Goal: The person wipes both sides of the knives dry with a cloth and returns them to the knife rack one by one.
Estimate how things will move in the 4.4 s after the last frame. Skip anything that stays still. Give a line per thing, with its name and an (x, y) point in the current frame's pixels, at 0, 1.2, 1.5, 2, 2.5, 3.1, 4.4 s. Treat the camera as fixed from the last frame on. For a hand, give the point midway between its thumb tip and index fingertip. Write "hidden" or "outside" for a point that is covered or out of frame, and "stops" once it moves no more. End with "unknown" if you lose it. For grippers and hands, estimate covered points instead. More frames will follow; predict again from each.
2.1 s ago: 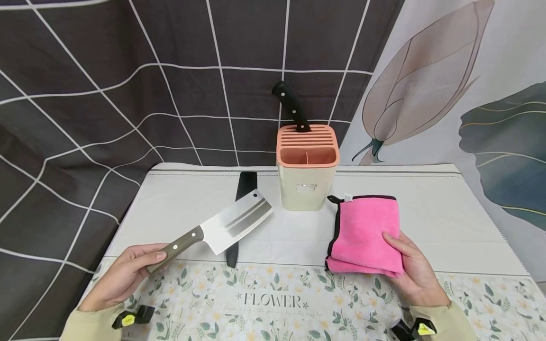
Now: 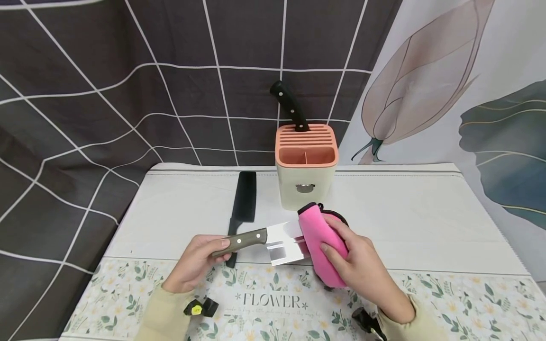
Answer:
pink cloth with black trim: (322, 242) (318, 234) (318, 233) (316, 225) (316, 235) (323, 236) (343, 214)
right hand: (325, 231) (299, 249) (307, 241) (317, 234) (295, 248) (302, 251) (357, 221)

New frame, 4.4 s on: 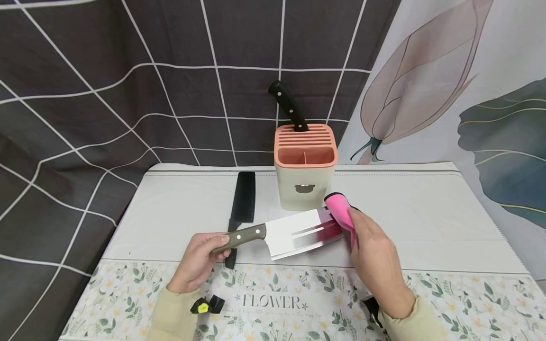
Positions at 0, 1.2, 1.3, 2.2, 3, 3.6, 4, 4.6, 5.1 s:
pink cloth with black trim: (342, 214) (303, 227) (304, 232) (308, 246) (331, 240) (347, 236) (356, 231) (366, 215) (363, 233)
right hand: (357, 221) (318, 237) (311, 241) (286, 263) (311, 247) (327, 238) (341, 231) (389, 210) (385, 214)

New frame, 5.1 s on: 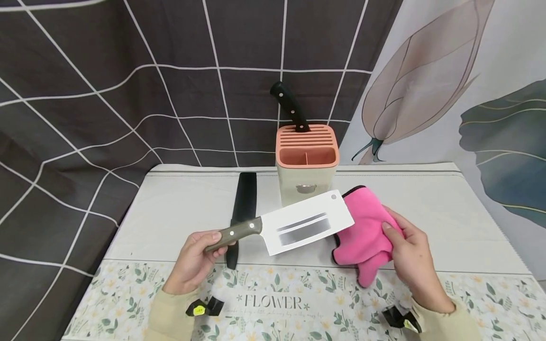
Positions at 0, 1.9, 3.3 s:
steel cleaver with wooden handle: (288, 227) (300, 230) (295, 228)
pink cloth with black trim: (364, 233) hidden (319, 260)
left hand: (229, 237) (240, 239) (237, 238)

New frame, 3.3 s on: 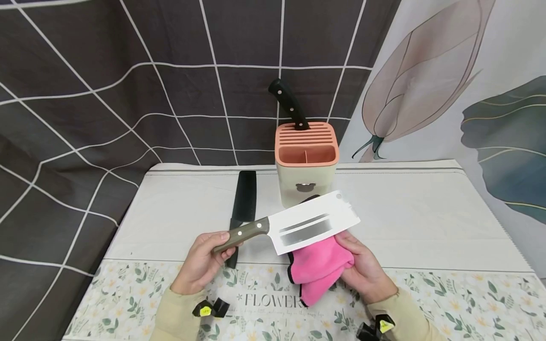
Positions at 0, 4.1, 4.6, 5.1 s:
pink cloth with black trim: (319, 260) hidden hidden (327, 250)

